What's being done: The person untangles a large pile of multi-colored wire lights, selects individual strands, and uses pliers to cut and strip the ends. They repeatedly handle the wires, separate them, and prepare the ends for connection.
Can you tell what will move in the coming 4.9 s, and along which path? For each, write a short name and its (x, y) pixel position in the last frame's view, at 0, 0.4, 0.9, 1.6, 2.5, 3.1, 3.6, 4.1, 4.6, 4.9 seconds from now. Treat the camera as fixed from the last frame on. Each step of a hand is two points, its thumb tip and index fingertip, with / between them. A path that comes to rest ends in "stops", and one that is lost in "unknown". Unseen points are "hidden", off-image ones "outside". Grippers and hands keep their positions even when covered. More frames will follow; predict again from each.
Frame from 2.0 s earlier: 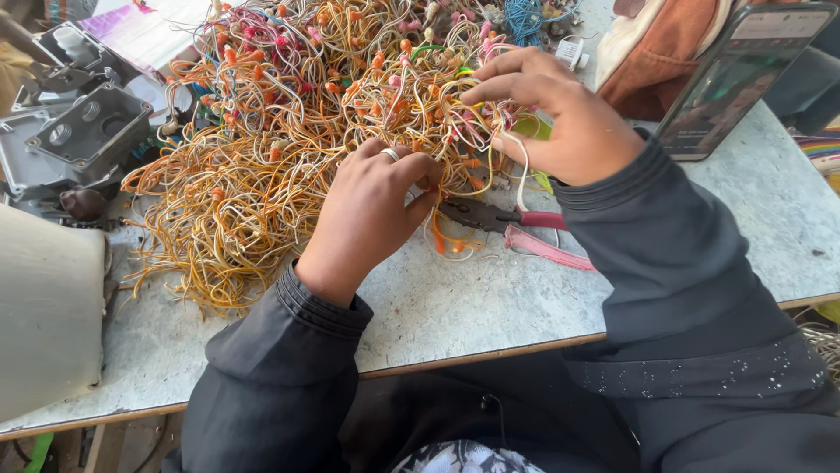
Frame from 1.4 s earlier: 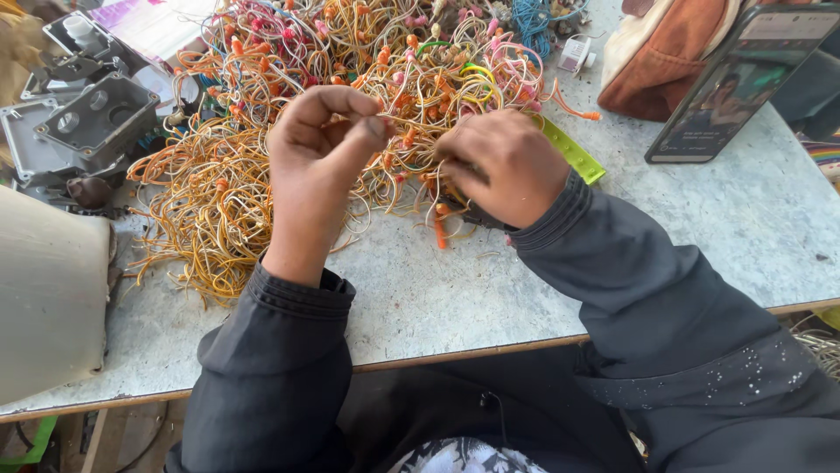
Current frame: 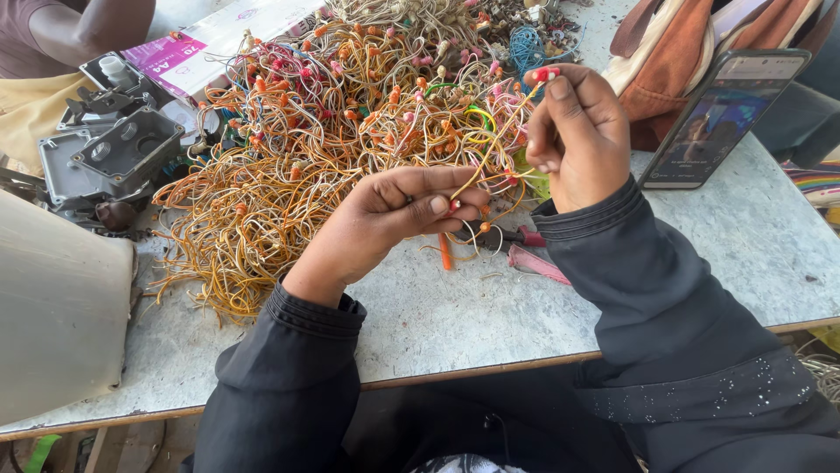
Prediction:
yellow and white wire strands with red ends: (497, 141) (482, 149) (419, 161) (368, 139) (432, 173) (422, 195) (418, 195) (439, 191) (450, 120) (463, 168)
left hand: (442, 200)/(471, 168) (434, 188)/(445, 150) (430, 182)/(429, 143) (337, 126)/(347, 117) (435, 185)/(418, 185) (423, 174)/(423, 185) (415, 176)/(415, 168) (430, 179)/(439, 162) (330, 134)/(342, 122) (395, 148)/(398, 130)
right hand: (559, 79)/(537, 81) (540, 93)/(529, 85) (450, 162)/(446, 150) (446, 162)/(454, 146) (450, 168)/(453, 155) (447, 182)/(446, 169) (451, 171)/(458, 158) (456, 176)/(461, 157) (569, 83)/(560, 74) (522, 123)/(515, 109)

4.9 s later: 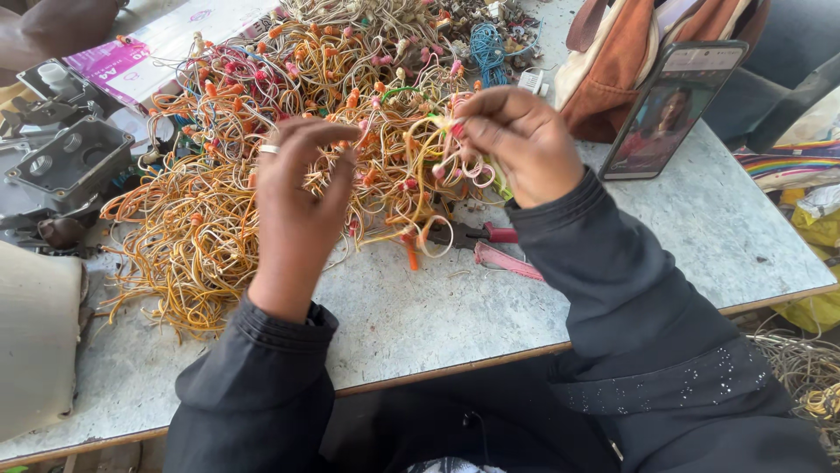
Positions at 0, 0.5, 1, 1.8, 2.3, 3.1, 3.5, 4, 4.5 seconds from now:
yellow and white wire strands with red ends: (420, 171) (405, 191) (391, 183) (399, 178) (404, 178) (377, 176) (393, 178) (400, 184) (409, 179)
left hand: (347, 154)/(348, 137) (396, 178)/(397, 165) (389, 184)/(380, 160) (403, 187)/(395, 168) (409, 191)/(400, 180) (373, 176)/(376, 157) (377, 176)/(391, 167) (393, 185)/(402, 171) (392, 183)/(405, 182)
right hand: (474, 125)/(466, 111) (429, 174)/(429, 163) (416, 185)/(420, 170) (425, 176)/(429, 166) (428, 165)/(435, 158) (407, 194)/(405, 184) (427, 173)/(428, 156) (412, 192)/(418, 180) (427, 171)/(433, 165)

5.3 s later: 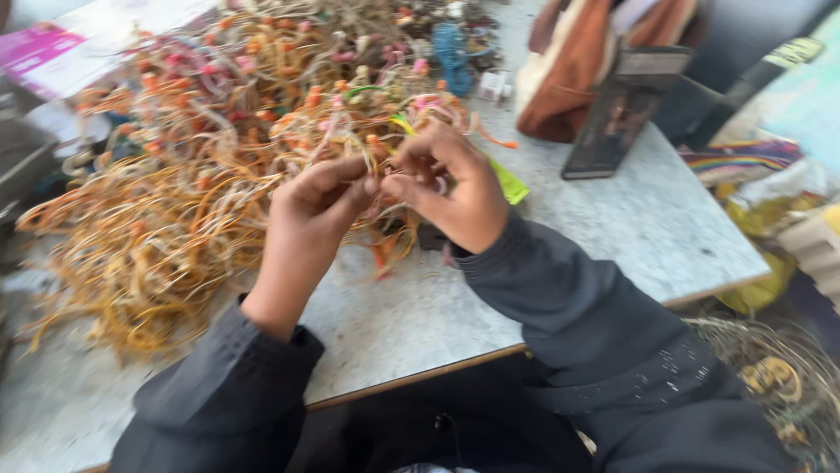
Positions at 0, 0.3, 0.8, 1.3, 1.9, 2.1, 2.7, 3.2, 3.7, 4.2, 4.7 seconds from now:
yellow and white wire strands with red ends: (375, 181) (385, 198) (401, 191) (364, 168) (360, 162) (353, 153) (365, 161) (353, 198) (371, 214) (379, 204) (380, 201)
left hand: (370, 184)/(373, 162) (383, 201)/(385, 193) (389, 191)/(395, 187) (346, 163)/(360, 162) (332, 146)/(341, 146) (314, 137)/(322, 133) (333, 145)/(349, 141) (315, 134)/(327, 152) (319, 141)/(341, 152) (370, 166)/(363, 153) (348, 167)/(375, 129)
right hand: (391, 185)/(406, 170) (390, 182)/(399, 178) (450, 126)/(439, 115) (412, 152)/(414, 142) (398, 199)/(401, 186) (418, 189)/(406, 165) (397, 197)/(391, 179) (374, 243)/(378, 229) (406, 251)/(389, 223) (510, 249)/(496, 233) (507, 228)/(502, 207)

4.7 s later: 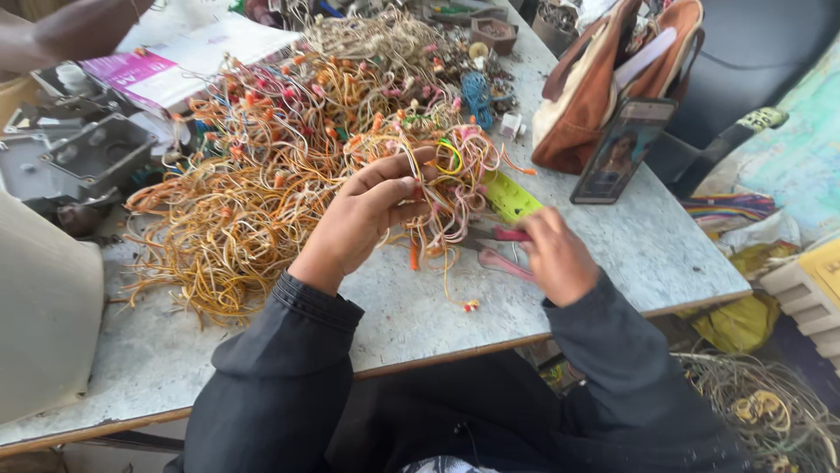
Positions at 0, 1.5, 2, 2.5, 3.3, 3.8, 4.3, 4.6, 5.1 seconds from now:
pliers with pink and red handles: (493, 246) (518, 267) (511, 262) (500, 257) (477, 266) (482, 271) (484, 267) (470, 270) (475, 257)
yellow and white wire strands with red ends: (430, 210) (442, 233) (461, 240) (450, 235) (450, 237) (439, 233) stops
left hand: (409, 180)/(430, 153) (445, 216)/(460, 167) (456, 220)/(469, 209) (454, 219)/(455, 156) (458, 214)/(464, 199) (450, 205)/(455, 193) (454, 206)/(442, 177) (456, 208)/(444, 183) (451, 198)/(435, 170)
right hand: (524, 247)/(521, 228) (516, 302)/(495, 263) (519, 295)/(489, 261) (507, 288)/(485, 257) (553, 257)/(478, 265) (517, 304)/(483, 259) (513, 287)/(476, 270) (529, 294)/(462, 276) (493, 293)/(453, 267)

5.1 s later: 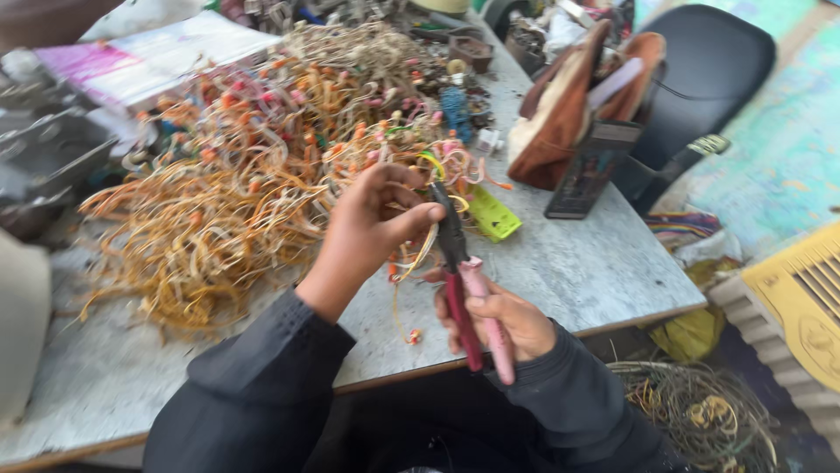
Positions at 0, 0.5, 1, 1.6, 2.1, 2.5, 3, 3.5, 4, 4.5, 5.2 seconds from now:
pliers with pink and red handles: (463, 269) (459, 240) (463, 243) (466, 243) (463, 246) (465, 252) (468, 250) (467, 246) (469, 248) (465, 251) (459, 252)
left hand: (436, 211)/(420, 182) (438, 217)/(430, 192) (439, 218)/(435, 196) (438, 215)/(433, 197) (440, 219)/(440, 200) (445, 227)/(444, 208) (444, 221)/(439, 203) (438, 215)/(434, 200) (441, 217)/(435, 200) (450, 224)/(448, 205) (440, 219)/(436, 206)
right hand: (474, 305)/(435, 278) (426, 274)/(435, 253) (441, 260)/(446, 242) (453, 274)/(460, 249) (445, 281)/(463, 248) (429, 275)/(441, 265) (447, 274)/(463, 252) (452, 282)/(456, 271) (454, 290)/(458, 260) (443, 297)/(448, 248) (432, 274)/(438, 270)

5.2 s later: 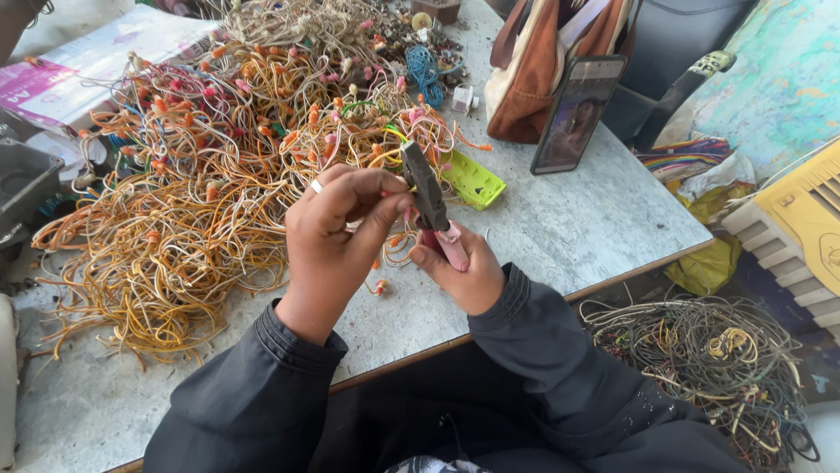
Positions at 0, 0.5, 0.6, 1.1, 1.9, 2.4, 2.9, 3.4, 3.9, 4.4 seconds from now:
pliers with pink and red handles: (437, 227) (439, 230) (437, 228) (431, 224) (428, 233) (425, 245) (424, 239) (431, 251) (435, 249) (426, 233)
yellow and white wire strands with red ends: (391, 234) (395, 230) (392, 227) (383, 231) (373, 229) (369, 242) (362, 239) (369, 239) (376, 236) (383, 220)
left hand: (401, 198)/(393, 185) (397, 201)/(390, 176) (395, 202)/(393, 176) (397, 200)/(389, 193) (382, 195)/(352, 129) (380, 210)/(405, 188) (383, 210)/(389, 192) (394, 223)/(391, 211) (396, 213)/(394, 198) (391, 198)/(383, 189)
right hand: (411, 255)/(418, 249) (417, 257)/(431, 232) (415, 259)/(426, 227) (424, 278)/(418, 217) (422, 271)/(406, 237) (423, 286)/(397, 246) (431, 281)/(436, 265) (422, 287)/(420, 250) (409, 282)/(412, 278) (426, 261)/(419, 227)

